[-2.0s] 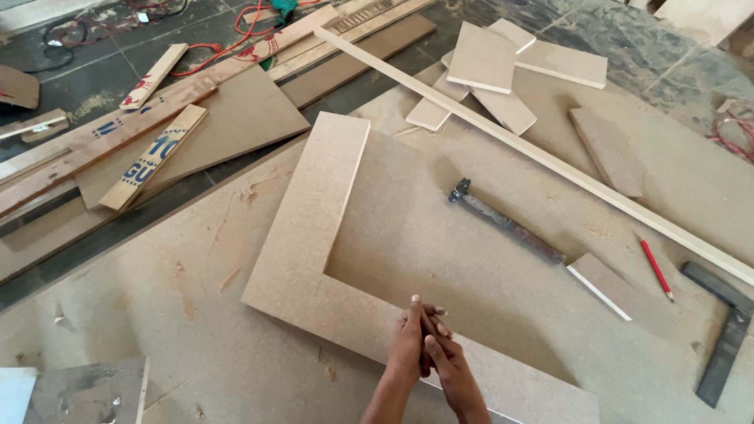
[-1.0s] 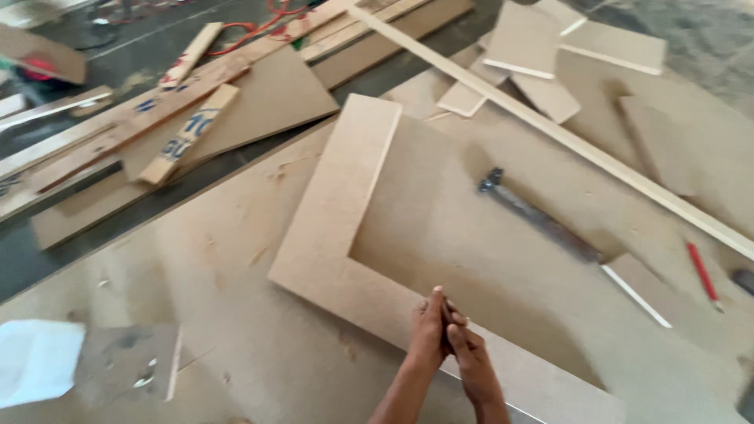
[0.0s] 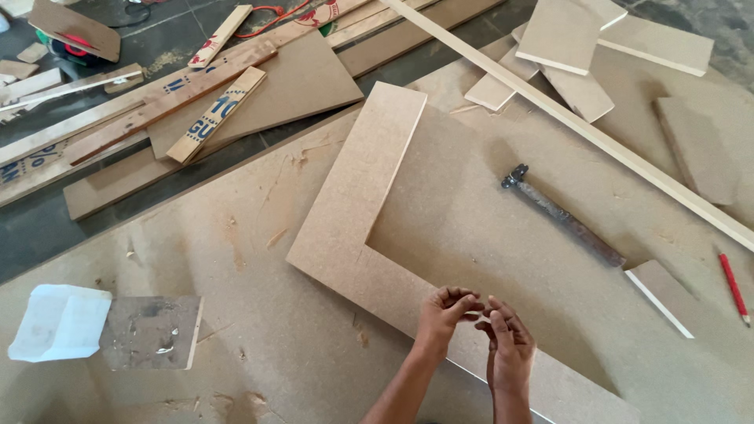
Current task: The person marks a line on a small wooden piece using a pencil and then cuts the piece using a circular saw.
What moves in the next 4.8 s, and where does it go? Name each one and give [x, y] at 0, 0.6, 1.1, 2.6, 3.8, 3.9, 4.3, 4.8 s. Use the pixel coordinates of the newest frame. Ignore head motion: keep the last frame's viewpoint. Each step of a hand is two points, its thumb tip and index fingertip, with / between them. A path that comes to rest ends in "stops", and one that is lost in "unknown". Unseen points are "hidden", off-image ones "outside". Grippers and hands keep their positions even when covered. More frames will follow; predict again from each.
left hand: [471, 297]/[472, 296] [469, 303]/[474, 308] [466, 300]/[472, 297] [454, 293]/[461, 315] [456, 293]/[465, 315] [457, 292]/[468, 313] [457, 291]/[470, 313] [479, 306]/[494, 309]
right hand: [496, 315]/[493, 302] [495, 329]/[498, 328] [490, 332]/[489, 335] [500, 317]/[493, 337] [503, 318]/[494, 338] [502, 318]/[493, 338] [501, 317]/[492, 338] [493, 314]/[476, 321]

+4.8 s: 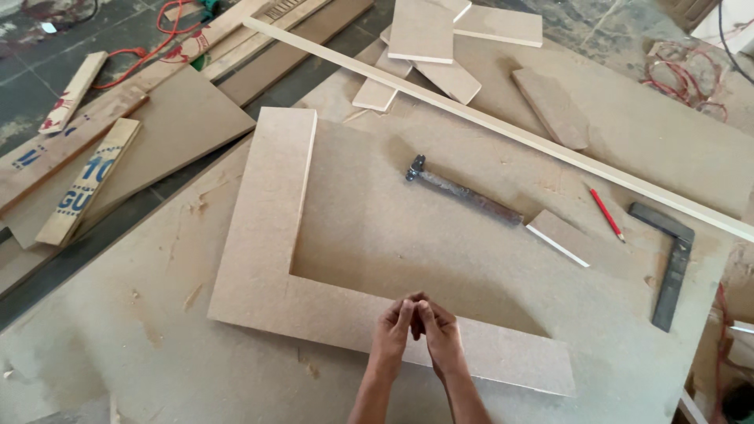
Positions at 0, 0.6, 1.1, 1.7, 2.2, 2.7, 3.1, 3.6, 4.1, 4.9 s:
left hand: [409, 301]/[424, 298] [395, 294]/[422, 294] [391, 290]/[417, 289] [407, 305]/[406, 318] [403, 305]/[409, 303] [404, 306]/[403, 298] [401, 308]/[399, 297] [403, 311]/[399, 297] [403, 316]/[400, 302] [403, 315]/[403, 303]
right hand: [423, 304]/[411, 315] [422, 308]/[399, 306] [414, 310]/[397, 301] [420, 306]/[407, 316] [420, 308]/[406, 314] [419, 314]/[415, 306] [423, 321]/[422, 322] [422, 321]/[417, 312] [420, 313]/[419, 310] [436, 304]/[428, 330]

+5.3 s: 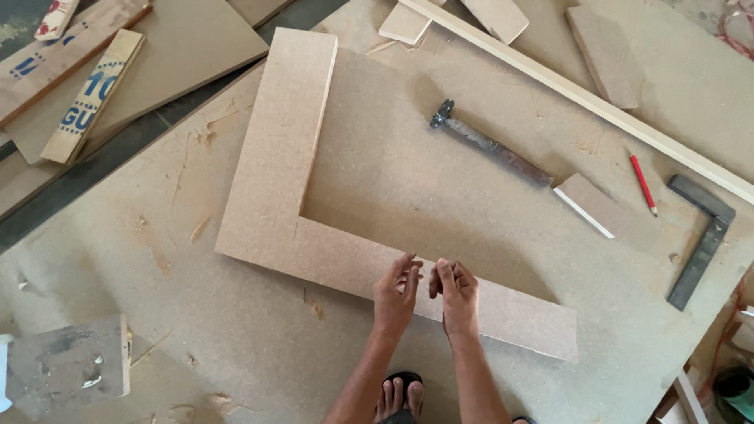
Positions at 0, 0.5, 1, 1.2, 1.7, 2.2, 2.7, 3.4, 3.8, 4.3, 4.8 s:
right hand: [443, 262]/[434, 277] [437, 263]/[429, 274] [431, 266]/[426, 277] [434, 267]/[428, 278] [447, 262]/[438, 285] [446, 264]/[433, 260] [441, 266]/[438, 252] [440, 267]/[429, 258] [437, 267]/[424, 259] [429, 269]/[417, 262] [431, 269]/[415, 263]

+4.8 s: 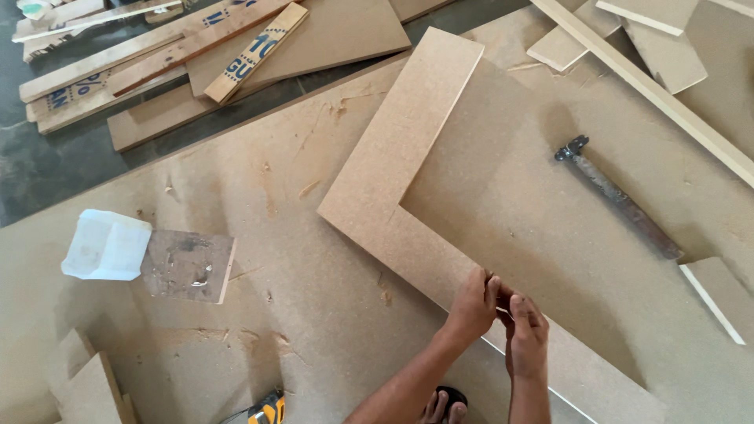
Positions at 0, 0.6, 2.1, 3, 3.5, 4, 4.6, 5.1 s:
L-shaped MDF board assembly: [396, 237] [396, 237] [396, 237] [396, 237] [396, 237] [402, 240] [415, 228] [602, 149]
left hand: [497, 278]/[493, 285] [494, 281]/[493, 290] [486, 273]/[483, 261] [566, 422]/[588, 393] [476, 319]/[468, 282] [413, 280]/[378, 265] [388, 240]/[396, 242] [609, 134]/[586, 114]
right hand: [516, 297]/[501, 285] [511, 299]/[497, 289] [512, 246]/[521, 230] [702, 355]/[712, 321] [527, 392]/[556, 325] [528, 375]/[545, 309] [563, 391]/[584, 317] [719, 403]/[694, 320]

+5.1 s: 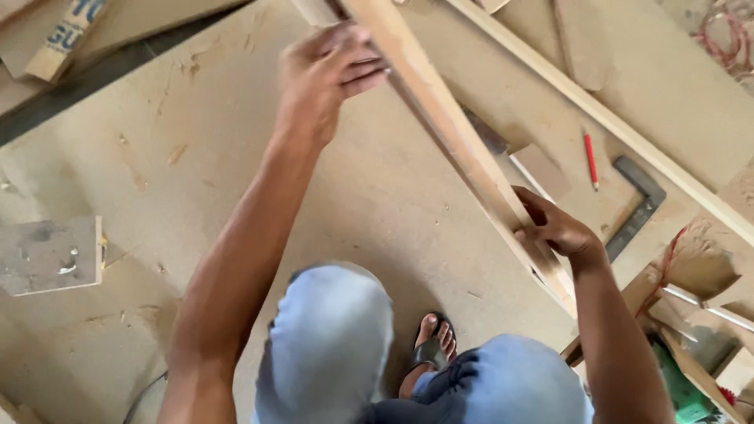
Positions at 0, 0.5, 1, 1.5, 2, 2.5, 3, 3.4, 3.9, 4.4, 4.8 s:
L-shaped MDF board assembly: [395, 59] [460, 44] [457, 19] [445, 27] [449, 77] [455, 102] [475, 108] [489, 71] [477, 60] [479, 34] [457, 4]
left hand: [354, 33]/[352, 23] [474, 10]/[450, 42] outside/[451, 27] outside/[444, 20] [474, 52]/[459, 63] [486, 35]/[467, 59] [456, 68]/[444, 47] [462, 56]/[465, 52] [469, 128]/[452, 77] [494, 220]/[496, 214] [430, 100]/[422, 111]
right hand: [516, 241]/[504, 190] [535, 228]/[520, 196] outside outside/[447, 27] [513, 192]/[512, 188] [544, 296]/[574, 292] [577, 283]/[585, 280] [535, 87]/[525, 84] [523, 77]/[507, 108] [531, 78]/[511, 110] [518, 80]/[502, 109]

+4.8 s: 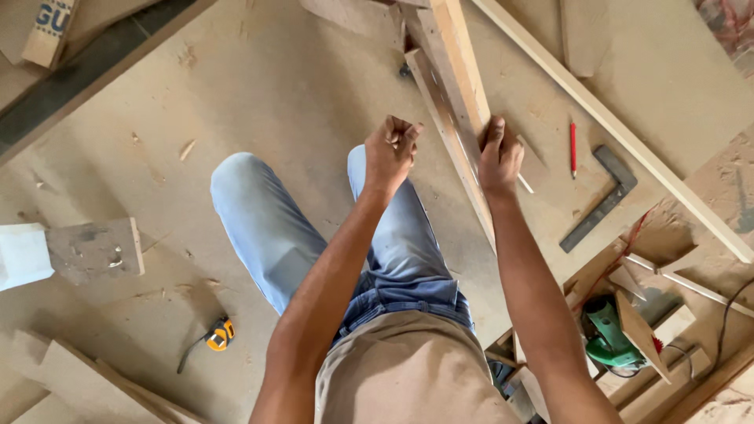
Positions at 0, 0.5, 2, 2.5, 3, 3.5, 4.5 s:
L-shaped MDF board assembly: [445, 53] [427, 35] [394, 30] [404, 24] [405, 41] [332, 133] [330, 168]
left hand: [420, 128]/[412, 136] [457, 113]/[441, 93] [453, 113]/[447, 113] [463, 108]/[441, 119] [457, 138]/[448, 128] [393, 169]/[384, 179] [302, 169]/[301, 176]
right hand: [498, 119]/[484, 137] [493, 123]/[479, 137] [466, 72]/[438, 62] outside [488, 165]/[477, 145] [390, 139]/[384, 170] [390, 170]/[410, 204]

